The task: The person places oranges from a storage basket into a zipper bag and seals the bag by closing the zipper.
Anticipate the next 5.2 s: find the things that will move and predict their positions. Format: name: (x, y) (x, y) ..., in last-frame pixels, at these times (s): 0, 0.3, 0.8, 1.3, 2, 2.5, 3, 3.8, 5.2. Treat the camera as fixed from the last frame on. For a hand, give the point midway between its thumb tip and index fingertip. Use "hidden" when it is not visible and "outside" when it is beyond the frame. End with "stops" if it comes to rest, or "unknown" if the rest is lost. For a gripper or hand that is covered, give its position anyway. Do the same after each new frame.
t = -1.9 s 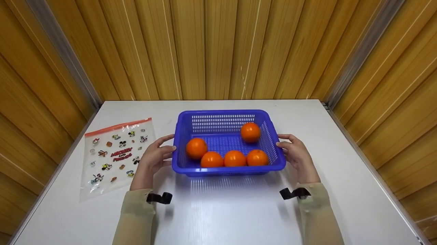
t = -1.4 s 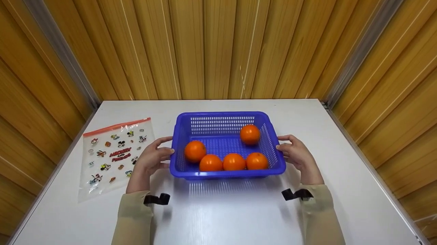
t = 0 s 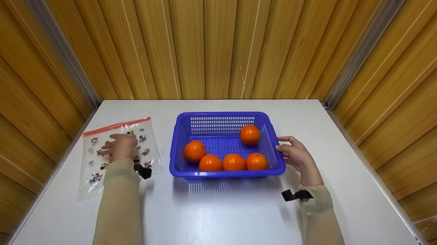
clear cartoon-printed zipper bag: (119, 155) (118, 155) (115, 158) (110, 159) (112, 155) (111, 155) (111, 154) (110, 156) (143, 135)
left hand: (124, 139) (124, 149) (130, 147) (136, 160) (132, 154) (134, 146) (158, 142) (148, 147) (164, 122)
right hand: (280, 145) (280, 145) (280, 145) (280, 145) (280, 145) (280, 145) (280, 145) (280, 145) (200, 130)

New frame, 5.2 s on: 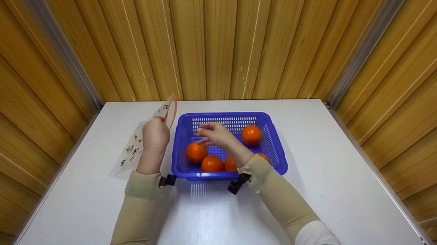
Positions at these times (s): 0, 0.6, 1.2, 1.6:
clear cartoon-printed zipper bag: (145, 136) (151, 140) (155, 135) (169, 128)
left hand: (166, 123) (177, 129) (179, 134) (155, 122)
right hand: (201, 131) (186, 136) (186, 133) (201, 130)

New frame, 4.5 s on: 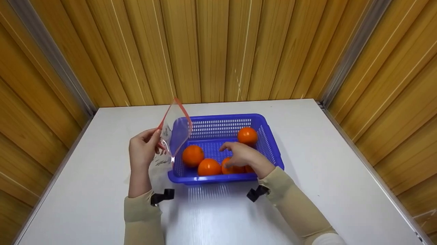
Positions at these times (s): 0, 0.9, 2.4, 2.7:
orange: (231, 167) (230, 167) (220, 152) (210, 143)
right hand: (226, 161) (228, 168) (219, 152) (210, 141)

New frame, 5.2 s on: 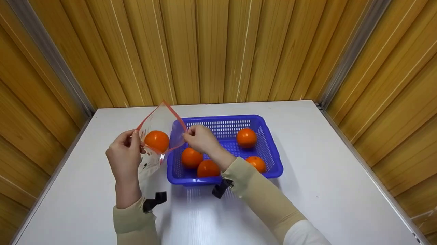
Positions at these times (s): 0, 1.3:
clear cartoon-printed zipper bag: (157, 142) (151, 133)
orange: (156, 142) (152, 150)
left hand: (142, 132) (127, 110)
right hand: (189, 140) (184, 124)

